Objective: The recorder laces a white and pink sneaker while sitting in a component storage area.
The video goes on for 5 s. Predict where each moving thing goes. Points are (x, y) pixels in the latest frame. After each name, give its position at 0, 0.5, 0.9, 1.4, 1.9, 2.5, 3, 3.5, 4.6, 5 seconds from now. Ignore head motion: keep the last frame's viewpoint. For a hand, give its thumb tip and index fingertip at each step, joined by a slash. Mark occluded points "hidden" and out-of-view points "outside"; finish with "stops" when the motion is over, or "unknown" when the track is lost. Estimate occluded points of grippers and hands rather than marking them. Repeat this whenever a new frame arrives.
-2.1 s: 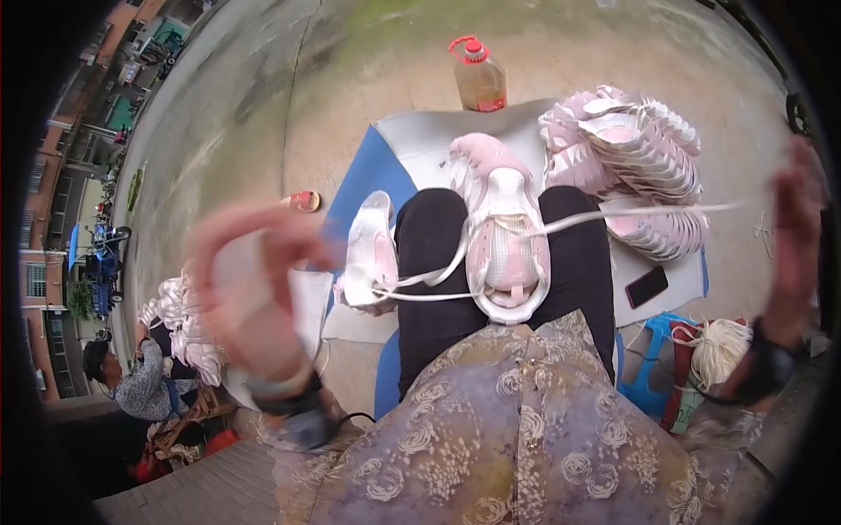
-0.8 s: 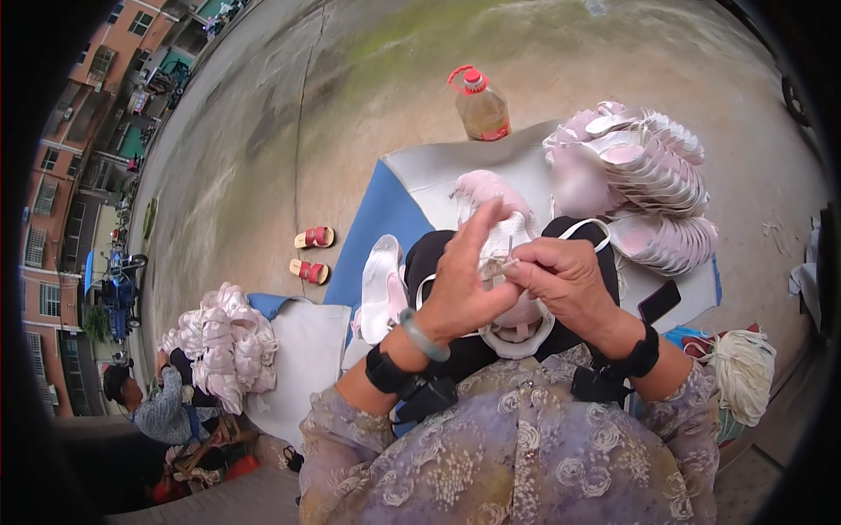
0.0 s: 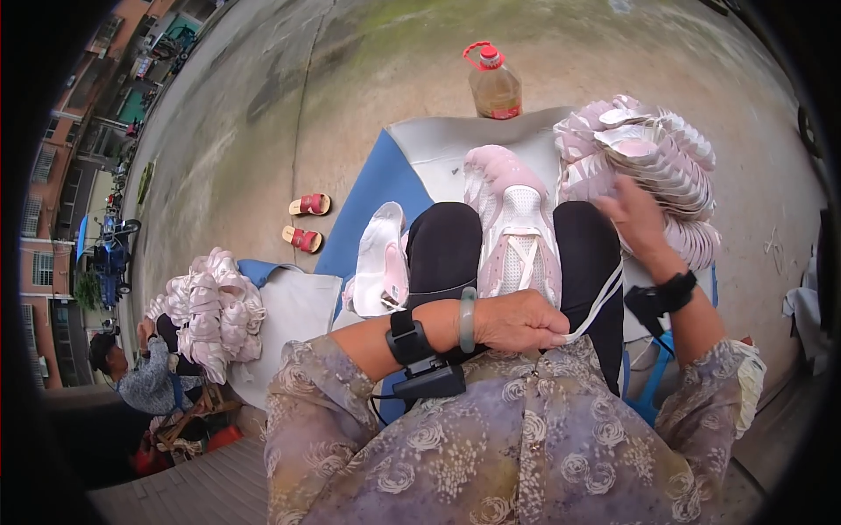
white shoelace: (562, 328) (533, 331) (534, 302) (528, 277) (534, 272) (525, 248) (522, 244) stops
left hand: (560, 343)/(546, 344) (526, 365)/(506, 359) (560, 381)/(543, 371) (568, 392)/(558, 383) (591, 388)/(590, 377) (397, 287)/(394, 305) (468, 263)/(474, 234) (353, 267)/(356, 261) (482, 252)/(493, 263) (481, 243)/(493, 244)
right hand: (598, 200)/(613, 183) (517, 207)/(528, 179) (529, 204)/(539, 176) (533, 248)/(531, 242) (537, 281)/(527, 259) (656, 284)/(661, 291) (572, 275)/(564, 245) (725, 294)/(726, 283) (568, 251)/(565, 259) (559, 231)/(559, 230)

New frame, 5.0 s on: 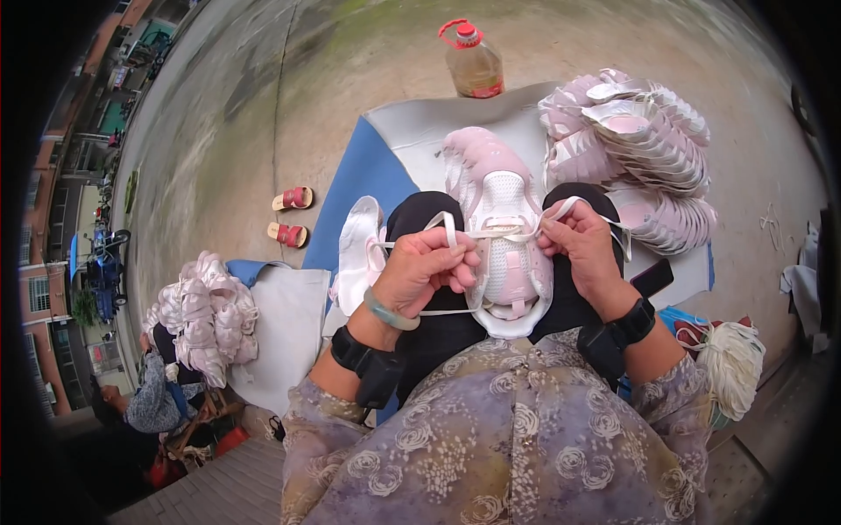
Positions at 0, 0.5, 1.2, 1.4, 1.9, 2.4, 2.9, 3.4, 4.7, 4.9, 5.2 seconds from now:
white shoelace: (506, 232) (506, 230) (502, 230) (503, 228) (507, 228) (505, 227) (496, 231) (481, 229) (507, 237) stops
left hand: (459, 239)/(472, 239) (465, 236)/(469, 251) (477, 240)/(474, 239) (470, 230)/(466, 224) (484, 231)/(478, 223) (487, 221)/(479, 214) (482, 246)/(457, 235) (491, 271)/(481, 235) (457, 215)/(453, 196) (456, 212)/(454, 209) (449, 210)/(463, 221)
right hand: (544, 219)/(544, 218) (540, 215)/(540, 209) (532, 235)/(533, 229) (533, 242)/(548, 248) (528, 253)/(537, 252) (530, 244)/(530, 234) (515, 256)/(514, 243) (504, 249)/(503, 238) (621, 287)/(620, 266) (577, 282)/(573, 257) (567, 284)/(565, 273)

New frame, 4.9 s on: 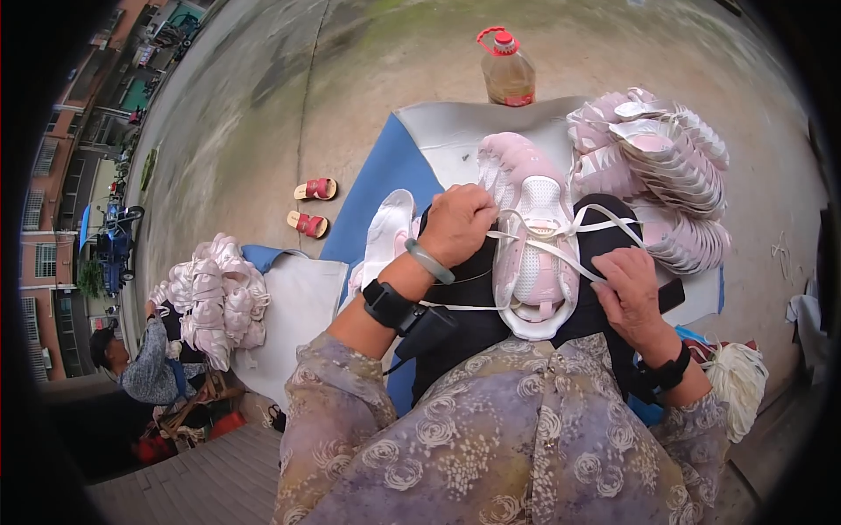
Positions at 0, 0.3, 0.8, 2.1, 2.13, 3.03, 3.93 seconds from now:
white shoelace: (539, 238) (538, 234) (549, 241) (568, 241) (569, 241) (537, 238) (536, 251)
left hand: (491, 211)/(489, 208) (490, 205)/(501, 218) (522, 249)/(518, 231) (552, 243)/(552, 236) (549, 245)/(551, 239) (481, 258)/(480, 241) (436, 320)/(421, 321)
right hand: (601, 288)/(600, 262) (592, 289)/(591, 277) (672, 326)/(672, 315) (572, 264)/(574, 231) (572, 264)/(576, 229) (563, 274)/(587, 224) (565, 276)/(576, 230)

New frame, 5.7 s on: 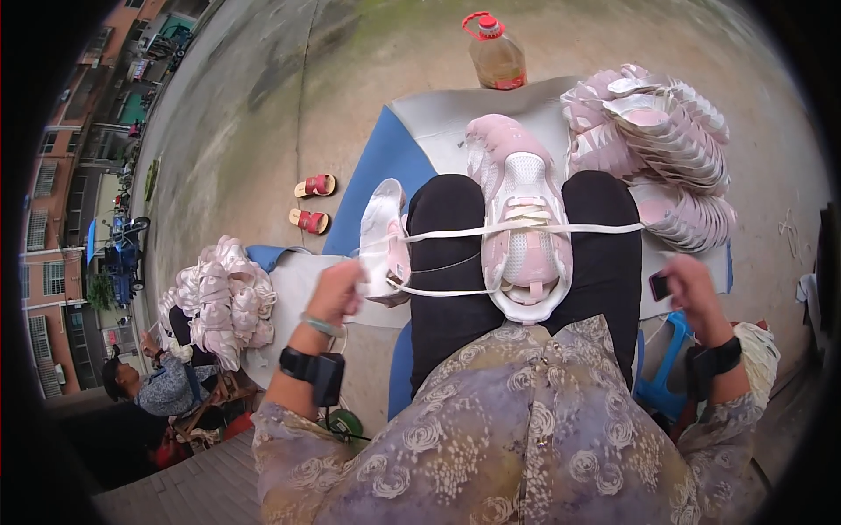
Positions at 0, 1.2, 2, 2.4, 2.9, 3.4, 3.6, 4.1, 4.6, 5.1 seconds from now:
white and pink sneaker upper: (527, 239) (527, 239) (533, 239) (532, 239) (533, 238) (537, 238) (530, 238) (527, 208) stops
white shoelace: (526, 223) (530, 216) (531, 216) (533, 216) (533, 215) (539, 214) (533, 215) (523, 178) (505, 193) (499, 189)
left hand: (358, 260)/(363, 277) (481, 219)/(479, 218) (485, 220)/(483, 218) (492, 217)/(490, 219) (496, 218)/(493, 220) (510, 223)/(503, 220) (514, 238)/(498, 221) (503, 219)/(492, 194) (499, 217)/(495, 205) (491, 211)/(490, 197)
right hand: (677, 270)/(676, 278) (576, 216)/(571, 207) (562, 227)/(566, 222) (558, 229)/(569, 217) (558, 230)/(567, 216) (567, 237)/(575, 230) (545, 267)/(547, 241) (537, 235)/(539, 191) (510, 210)/(514, 204) (506, 205)/(510, 202)

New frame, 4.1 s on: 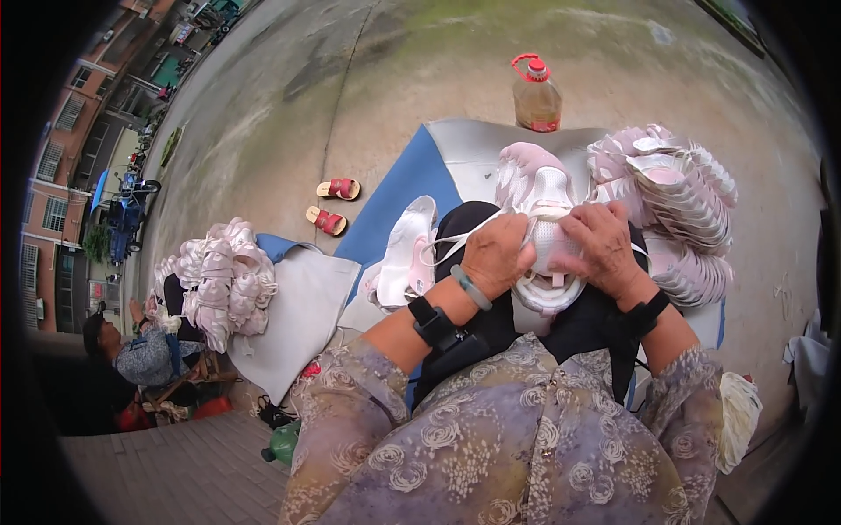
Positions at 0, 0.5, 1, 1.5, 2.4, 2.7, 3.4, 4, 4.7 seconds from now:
white shoelace: (548, 215) (529, 224) (525, 222) (583, 226) (554, 224) (556, 222) stops
left hand: (529, 248)/(522, 223) (526, 245)/(524, 233) (519, 239)/(520, 226) (569, 259)/(577, 240) (533, 252)/(535, 246) (546, 251)/(549, 241) (542, 253)/(545, 245) (545, 249)/(545, 239) (550, 241)/(548, 233)
right hand: (557, 266)/(565, 226) (536, 240)/(541, 235) (533, 235)/(537, 233) (601, 289)/(604, 288) (571, 262)/(570, 245) (571, 253)/(571, 238) (573, 253)/(570, 239) (574, 251)/(569, 237) (568, 245)/(564, 234)

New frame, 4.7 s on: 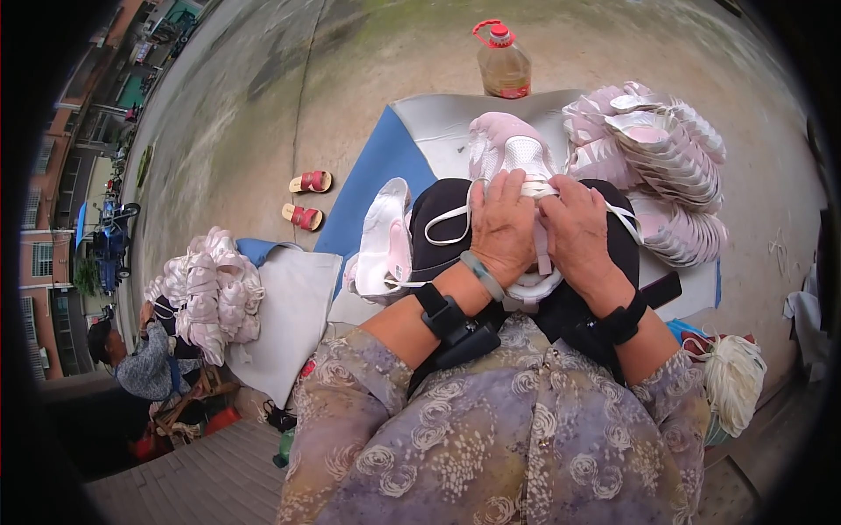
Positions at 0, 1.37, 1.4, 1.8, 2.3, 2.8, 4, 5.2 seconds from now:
white shoelace: (537, 189) (534, 198) (534, 198) (534, 195) (540, 205) (539, 207) (530, 203) (519, 195)
left hand: (531, 215)/(528, 206) (493, 177)/(495, 167) (486, 172)/(490, 162) (361, 153)/(367, 138) (504, 182)/(507, 176) (502, 209)/(489, 207) (499, 199)/(488, 220) (462, 170)/(458, 180)
right hand: (551, 217)/(545, 205) (573, 229)/(576, 222) (575, 228)/(579, 223) (614, 226)/(611, 229) (757, 322)/(756, 317) (669, 292)/(677, 276) (570, 229)/(581, 232) (553, 206)/(568, 244)

